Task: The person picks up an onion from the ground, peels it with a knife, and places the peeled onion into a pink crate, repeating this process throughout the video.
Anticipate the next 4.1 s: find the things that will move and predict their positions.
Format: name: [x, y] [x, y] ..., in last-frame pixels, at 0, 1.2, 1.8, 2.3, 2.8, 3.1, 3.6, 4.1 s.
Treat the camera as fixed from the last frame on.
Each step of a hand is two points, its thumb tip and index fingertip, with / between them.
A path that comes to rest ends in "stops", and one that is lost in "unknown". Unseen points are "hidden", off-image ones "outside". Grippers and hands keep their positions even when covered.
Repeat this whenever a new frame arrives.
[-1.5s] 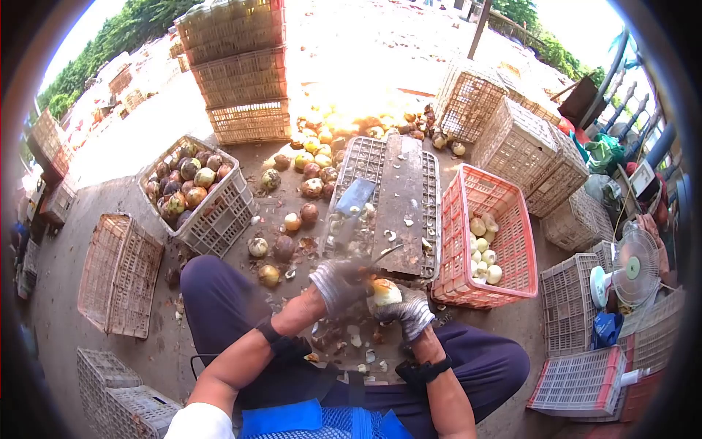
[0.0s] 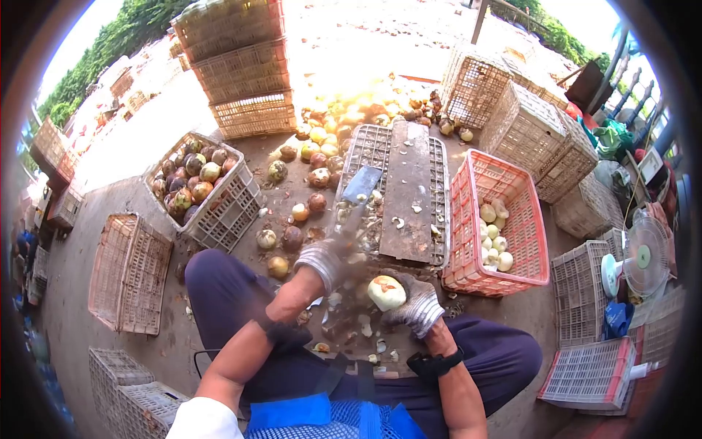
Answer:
pale onion: [386, 292] [386, 297] [381, 302] [376, 303] [391, 289] [390, 277] [407, 274] [415, 271]
curved peeling knife: [353, 225] [390, 277] [379, 268] [353, 229] [371, 244] [369, 240] [393, 254] [373, 241]
left hand: [356, 265]/[354, 254] [372, 295]/[379, 278] [371, 293]/[379, 276] [360, 274]/[366, 263] [369, 293]/[380, 273] [377, 289]/[384, 265] [386, 294]/[393, 270] [377, 294]/[388, 267]
right hand: [379, 321]/[383, 273] [374, 312]/[377, 291] [371, 318]/[374, 292] [368, 324]/[372, 285] [382, 314]/[395, 261] [384, 302]/[398, 261] [387, 292]/[417, 248] [419, 280]/[417, 257]

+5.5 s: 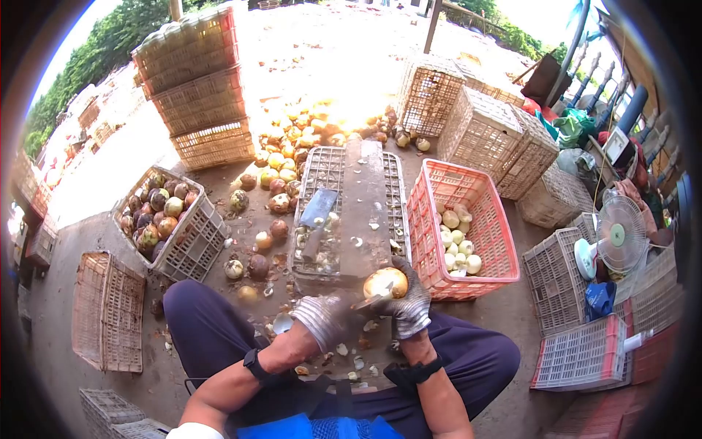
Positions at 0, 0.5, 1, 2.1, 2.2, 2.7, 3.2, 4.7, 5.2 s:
pale onion: [386, 285] [385, 284] [389, 284] [385, 290] [385, 291] [382, 294] [381, 297] [360, 288] [370, 293]
curved peeling knife: [370, 302] [368, 300] [370, 298] [365, 298] [359, 286] [364, 302] [358, 287] hidden [350, 284]
left hand: [356, 323]/[362, 305] [354, 320]/[355, 307] [357, 317]/[356, 305] [357, 322]/[357, 304] [356, 324]/[355, 305] [357, 330]/[362, 310] [355, 305]/[355, 296] [341, 304]/[346, 281] [352, 306]/[352, 288]
right hand: [373, 306]/[394, 263] [364, 306]/[389, 267] [366, 302]/[394, 265] [384, 303]/[389, 271] [390, 303]/[388, 271] [382, 310]/[385, 272] [383, 317]/[383, 274] [364, 297]/[369, 271] [357, 313]/[367, 272]

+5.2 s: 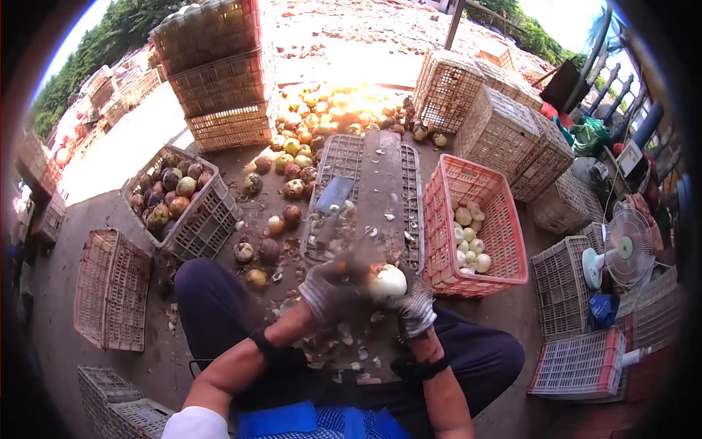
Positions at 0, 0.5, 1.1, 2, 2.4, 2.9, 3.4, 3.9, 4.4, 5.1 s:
pale onion: [386, 282] [393, 280] [408, 280] [402, 281] [409, 276] [403, 275] [416, 277] [415, 276] [418, 273] [412, 278]
curved peeling knife: [367, 272] [383, 296] [356, 262] [392, 292] [373, 271] [388, 290] [376, 275] [387, 297] [393, 296] [395, 292]
left hand: [369, 294]/[369, 276] [362, 307]/[369, 293] [349, 283]/[349, 271] [375, 312]/[381, 294] [359, 289]/[365, 273] [377, 309]/[382, 288] [363, 295]/[367, 280] [364, 317]/[376, 305] [371, 308]/[379, 291] [377, 307]/[383, 289]
right hand: [373, 302]/[384, 261] [386, 303]/[394, 264] [400, 302]/[408, 264] [397, 305]/[404, 266] [422, 288]/[413, 264] [411, 291]/[404, 272] [418, 297]/[420, 260] [398, 300]/[423, 259] [427, 289]/[417, 268] [425, 292]/[410, 275]

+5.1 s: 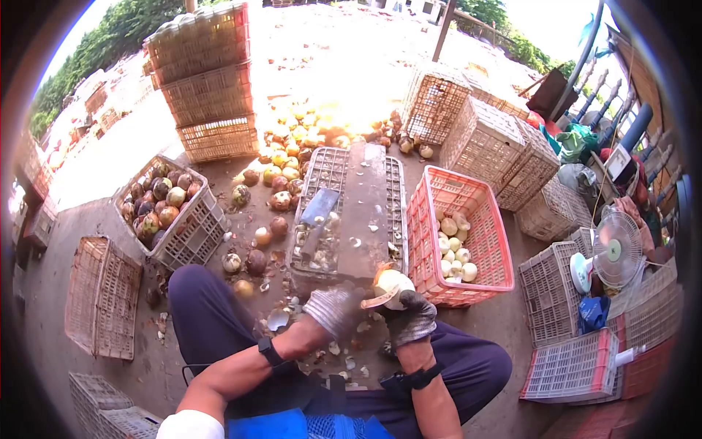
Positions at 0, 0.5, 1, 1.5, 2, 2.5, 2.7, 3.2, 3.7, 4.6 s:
pale onion: [394, 286] [395, 288] [390, 289] [391, 290] [370, 298] [375, 304] [380, 302] [379, 301] [381, 303] [381, 306]
curved peeling knife: [376, 300] [365, 281] [371, 294] [348, 267] [354, 270] [337, 253] [331, 250] [366, 315] [366, 310] [360, 304]
left hand: [358, 314]/[364, 297] [344, 294]/[349, 282] [352, 303]/[356, 289] [352, 287]/[353, 273] [352, 287]/[353, 273] [339, 277]/[336, 273] [332, 273]/[336, 268] [352, 317]/[355, 300] [347, 310]/[351, 293] [343, 307]/[353, 294]
right hand: [407, 300]/[392, 284] [391, 306]/[388, 286] [394, 301]/[385, 282] [404, 297]/[390, 280] [372, 309]/[368, 289] [373, 316]/[372, 289] [385, 319]/[379, 286] [369, 318]/[378, 284] [379, 322]/[377, 290] [368, 331]/[373, 288]

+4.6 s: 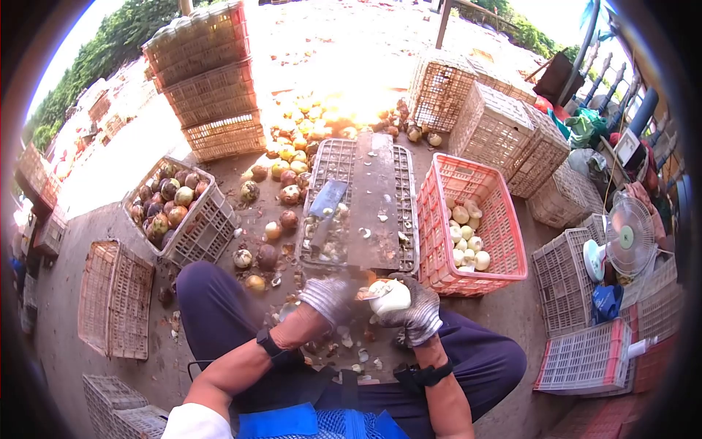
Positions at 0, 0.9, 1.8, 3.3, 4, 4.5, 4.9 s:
pale onion: [389, 297] [379, 303] [380, 296] [403, 283] [386, 300] [393, 291] [392, 292]
curved peeling knife: [369, 295] [350, 249] [346, 251] [347, 260] [365, 274] [383, 306] [389, 286]
left hand: [351, 299]/[362, 285] [358, 298]/[361, 280] [361, 290]/[364, 284] [347, 281]/[347, 269] [360, 300]/[368, 286] [368, 297]/[369, 282] [367, 308]/[369, 291]
right hand: [376, 323]/[381, 279] [370, 332]/[383, 278] [379, 304]/[379, 281] [430, 277]/[396, 273] [383, 313]/[382, 291] [390, 302]/[389, 282] [391, 306]/[391, 279]

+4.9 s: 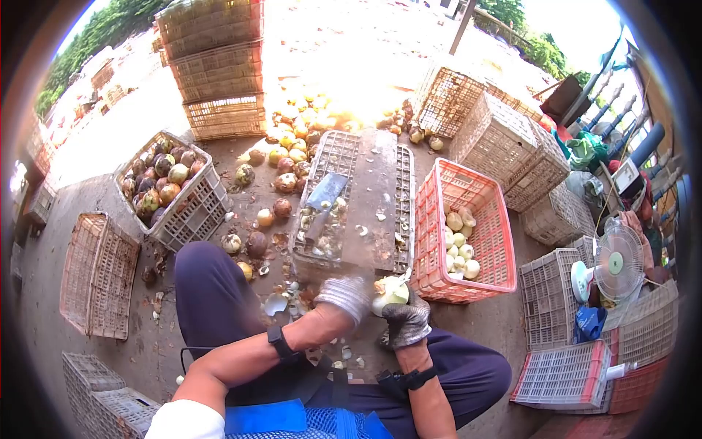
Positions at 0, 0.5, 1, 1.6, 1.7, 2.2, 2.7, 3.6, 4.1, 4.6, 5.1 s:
pale onion: [391, 295] [406, 290] [403, 296] [370, 318] [369, 317] [386, 303] [385, 302] [379, 304] [399, 293] [492, 242] hidden
curved peeling knife: [385, 288] [366, 274] [357, 269] [361, 246] [359, 245] [328, 222] [363, 293] [369, 286] [321, 229] [252, 203] [156, 214]
left hand: [360, 308]/[364, 291] [356, 306]/[357, 286] [342, 299]/[345, 281] [372, 291]/[373, 270] [365, 289]/[367, 270] [321, 249]/[326, 252] [336, 300]/[354, 291] [343, 305]/[342, 295] [320, 272]/[322, 258] [261, 225]/[261, 213] [169, 233]/[163, 232]
right hand: [389, 310]/[389, 281] [402, 315]/[415, 272] [386, 325]/[416, 273] [360, 332]/[381, 285] [359, 332]/[380, 284] [376, 322]/[404, 278] [369, 322]/[404, 273] [366, 324]/[393, 272] [383, 310]/[425, 264] [491, 251]/[512, 242] [356, 266]/[358, 276]

